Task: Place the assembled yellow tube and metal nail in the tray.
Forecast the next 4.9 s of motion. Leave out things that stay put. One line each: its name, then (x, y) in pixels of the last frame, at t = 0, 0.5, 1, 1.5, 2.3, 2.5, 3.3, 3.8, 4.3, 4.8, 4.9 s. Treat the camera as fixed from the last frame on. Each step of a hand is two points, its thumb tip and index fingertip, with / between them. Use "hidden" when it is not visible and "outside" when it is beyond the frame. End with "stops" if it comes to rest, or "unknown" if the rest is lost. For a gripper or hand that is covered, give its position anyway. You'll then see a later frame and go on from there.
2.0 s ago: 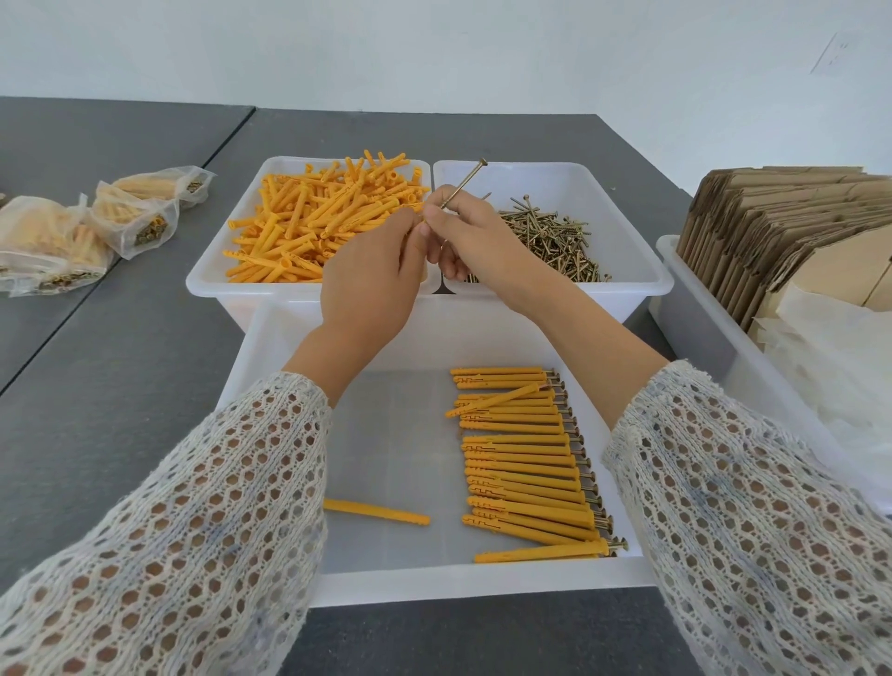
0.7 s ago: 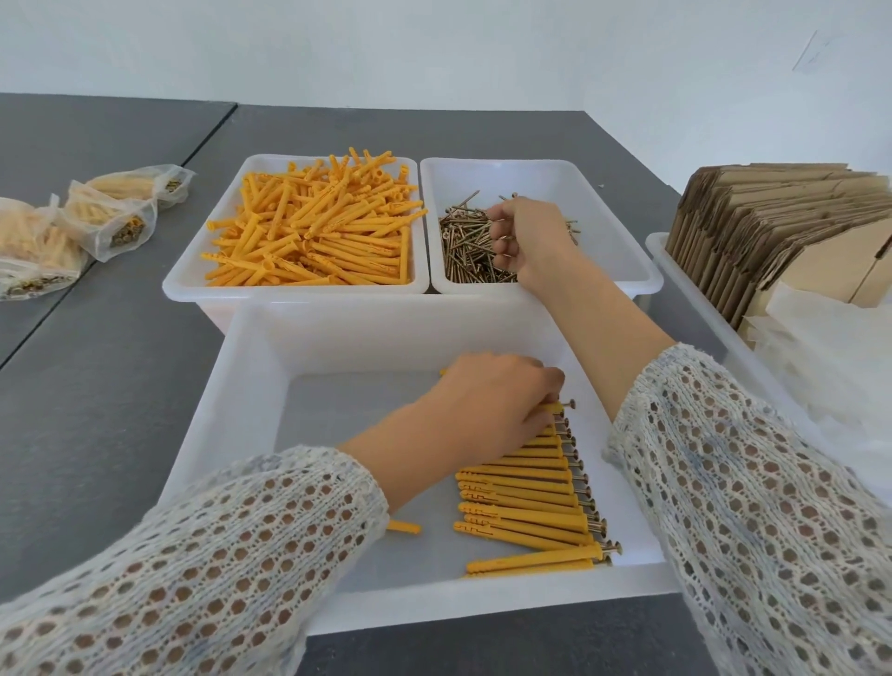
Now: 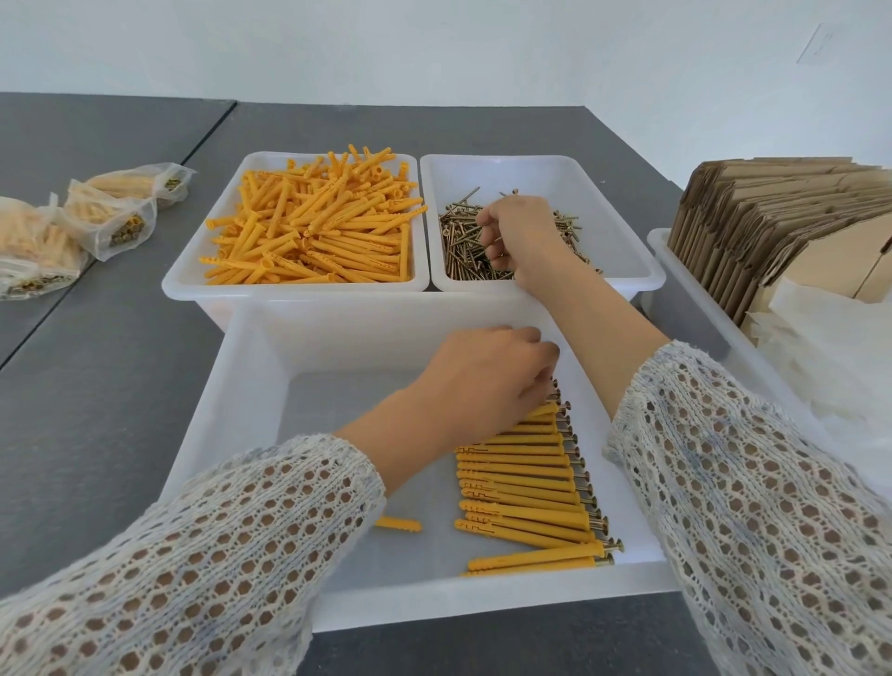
left hand: (552, 368)/(541, 368) (408, 247)/(410, 240) (367, 248)/(358, 251) (374, 246)/(371, 252) (365, 247)/(382, 247) (363, 248)/(383, 239) (369, 239)/(379, 225) (370, 241)/(378, 222) (371, 242)/(382, 221) (373, 245)/(397, 218) (375, 246)/(395, 215)
right hand: (499, 224)/(478, 224) (456, 254)/(456, 269) (458, 268)/(474, 268) (463, 260)/(462, 281) (425, 217)/(455, 273) (420, 231)/(464, 263) (440, 237)/(455, 272) (442, 238)/(457, 272) (458, 243)/(475, 257) (475, 250)/(473, 268) (480, 251)/(467, 262)

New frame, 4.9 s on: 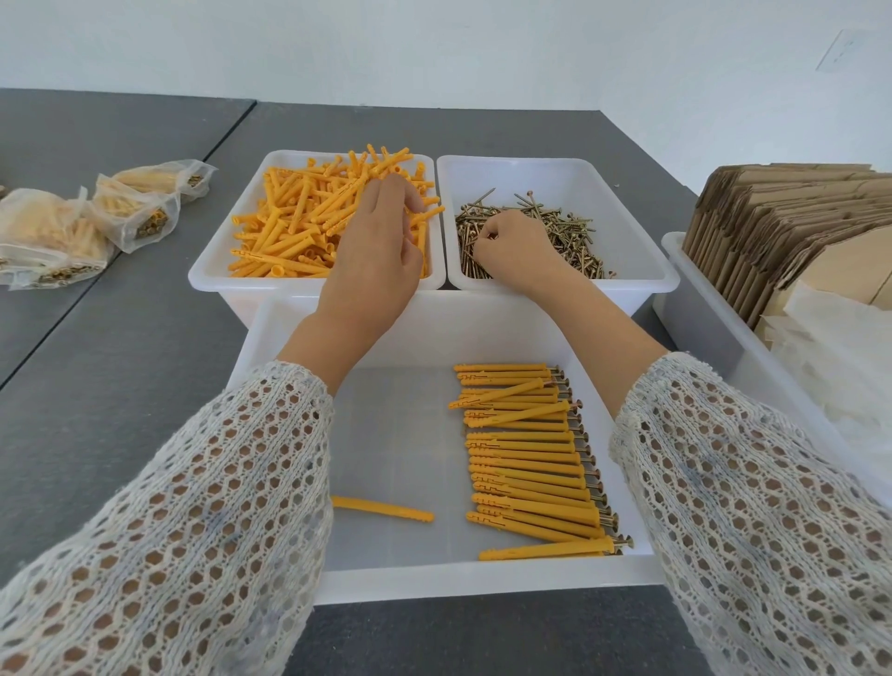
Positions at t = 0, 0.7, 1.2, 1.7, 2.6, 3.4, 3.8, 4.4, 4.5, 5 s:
yellow plastic tube: hidden hidden (432, 241) (419, 201) (424, 220) (446, 215) (494, 268) (562, 405) (562, 415) (539, 420)
metal nail: hidden hidden hidden (519, 202) (468, 205) (460, 204) (511, 268) (576, 405) stops
left hand: (394, 243)/(414, 213) (405, 250)/(419, 219) (428, 243)/(433, 239) (419, 197)/(419, 209) (423, 214)/(415, 232) (440, 208)/(439, 228) (491, 264)/(481, 267) (567, 406)/(540, 400) (564, 419)/(536, 410) (572, 414)/(546, 398)
right hand: (495, 251)/(482, 262) (492, 239)/(484, 256) (497, 212)/(496, 249) (534, 192)/(512, 219) (480, 187)/(458, 208) (516, 141)/(449, 202) (531, 176)/(488, 198) (508, 198)/(483, 202) (505, 201)/(479, 204) (499, 208)/(476, 208)

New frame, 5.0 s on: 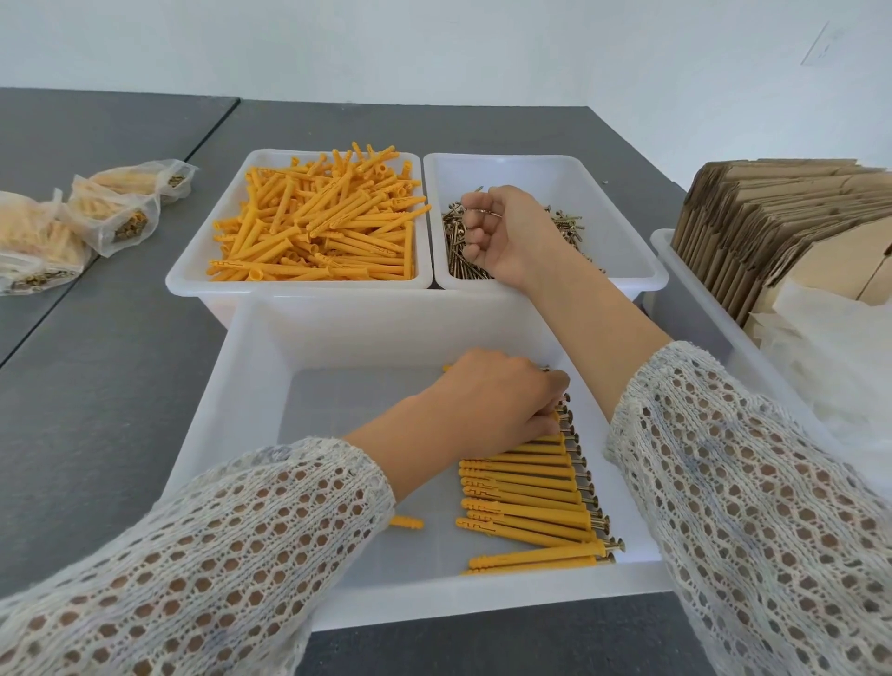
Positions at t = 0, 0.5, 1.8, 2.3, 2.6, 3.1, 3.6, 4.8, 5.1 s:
yellow plastic tube: (530, 421) (507, 426) stops
yellow plastic tube: hidden hidden hidden hidden hidden (389, 216) (402, 228) (415, 225) (416, 228)
left hand: (562, 415)/(537, 399) (517, 284)/(485, 311) (381, 257)/(380, 276) (374, 240)/(379, 250) (356, 229)/(361, 220) (377, 220)/(377, 206) (393, 233)/(394, 220) (403, 226)/(401, 246) (404, 227)/(404, 248)
right hand: (486, 206)/(463, 207) (486, 218)/(485, 244) (486, 243)/(500, 251) (477, 255)/(493, 269) (466, 261)/(480, 277) (489, 244)/(499, 250) (507, 196)/(492, 197) (496, 174)/(483, 185) (480, 179)/(472, 195)

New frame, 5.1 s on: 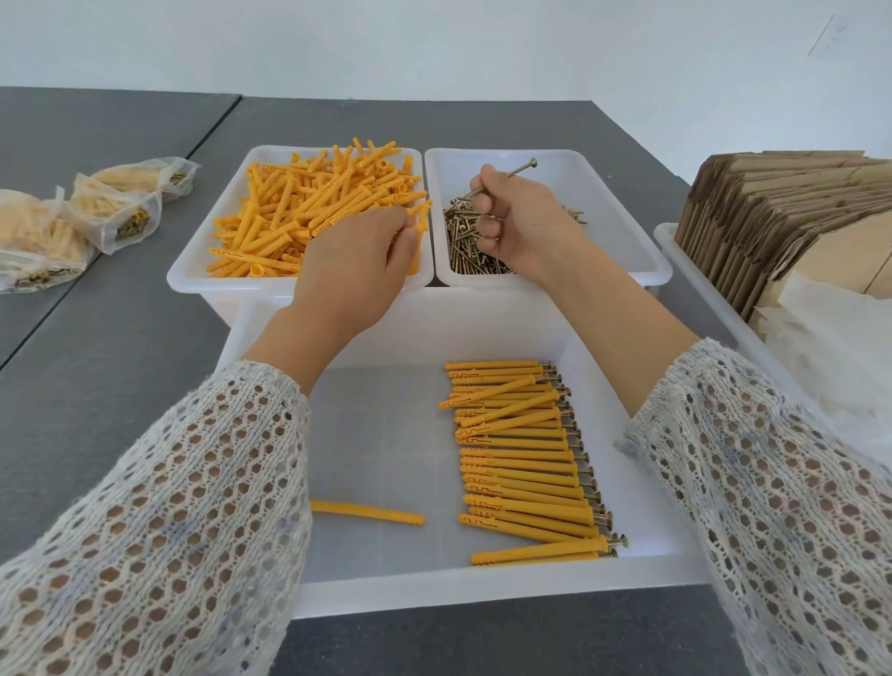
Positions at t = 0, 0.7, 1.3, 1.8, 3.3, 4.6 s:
yellow plastic tube: (417, 223) (418, 233) (418, 235) (420, 243) (415, 231) (555, 428)
metal nail: (499, 180) (465, 197) (463, 200) (448, 226) (449, 213) (572, 425)
left hand: (405, 223)/(404, 243) (405, 227)/(401, 252) (408, 230)/(403, 254) (408, 234)/(396, 262) (410, 225)/(407, 242) (563, 420)/(540, 403)
right hand: (481, 174)/(473, 190) (444, 203)/(437, 217) (445, 208)/(434, 225) (437, 227)/(433, 239) (474, 189)/(452, 206) (494, 196)/(479, 193)

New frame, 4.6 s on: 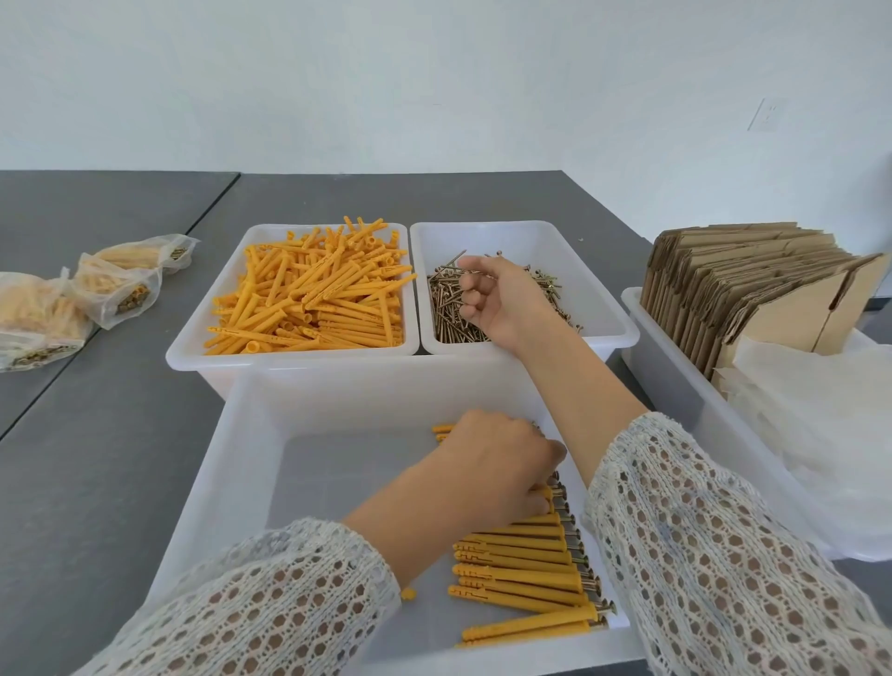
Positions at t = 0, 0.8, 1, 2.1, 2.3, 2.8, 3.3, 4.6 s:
yellow plastic tube: (541, 489) (497, 497) stops
yellow plastic tube: hidden hidden hidden (415, 293) (417, 293) (415, 293) (398, 258) (507, 520)
metal nail: hidden hidden hidden (493, 256) (474, 260) (490, 258) (409, 236) (566, 505)
left hand: (548, 482)/(525, 466) (370, 314)/(361, 296) (389, 319)/(391, 322) (399, 300)/(388, 324) (400, 300)/(386, 327) (399, 299)/(386, 327) (392, 271)/(399, 295) (455, 332)/(445, 353)
right hand: (473, 270)/(459, 268) (476, 321)/(484, 330) (479, 324)/(488, 335) (507, 245)/(485, 258) (486, 251)/(464, 264) (501, 251)/(480, 259) (472, 220)/(415, 269) (464, 321)/(474, 329)

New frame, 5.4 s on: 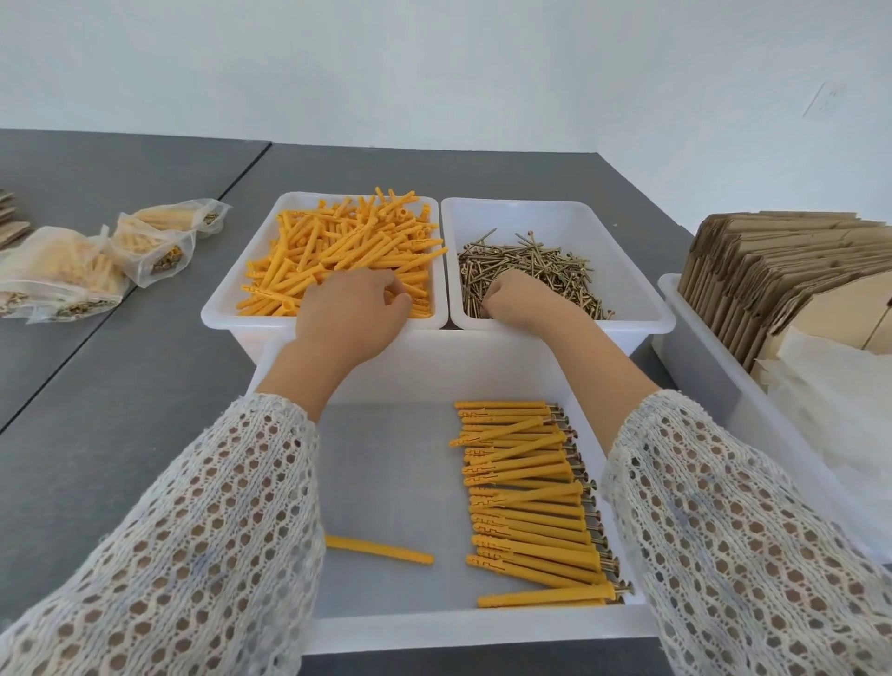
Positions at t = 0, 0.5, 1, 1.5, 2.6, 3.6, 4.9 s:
yellow plastic tube: hidden hidden (418, 263) (443, 281) (429, 261) (564, 457) (524, 484)
metal nail: hidden (475, 241) (462, 260) (455, 236) (463, 246) (585, 451) (584, 472)
left hand: (400, 291)/(402, 293) (390, 295)/(400, 312) (421, 260)/(399, 294) (466, 278)/(431, 301) (430, 261)/(423, 284) (572, 437)/(545, 444) (409, 256)/(408, 271)
right hand: (500, 307)/(494, 323) (494, 258)/(483, 268) (465, 250)/(463, 256) (478, 217)/(463, 230) (450, 233)/(436, 262) (521, 249)/(498, 251) (496, 293)/(506, 309)

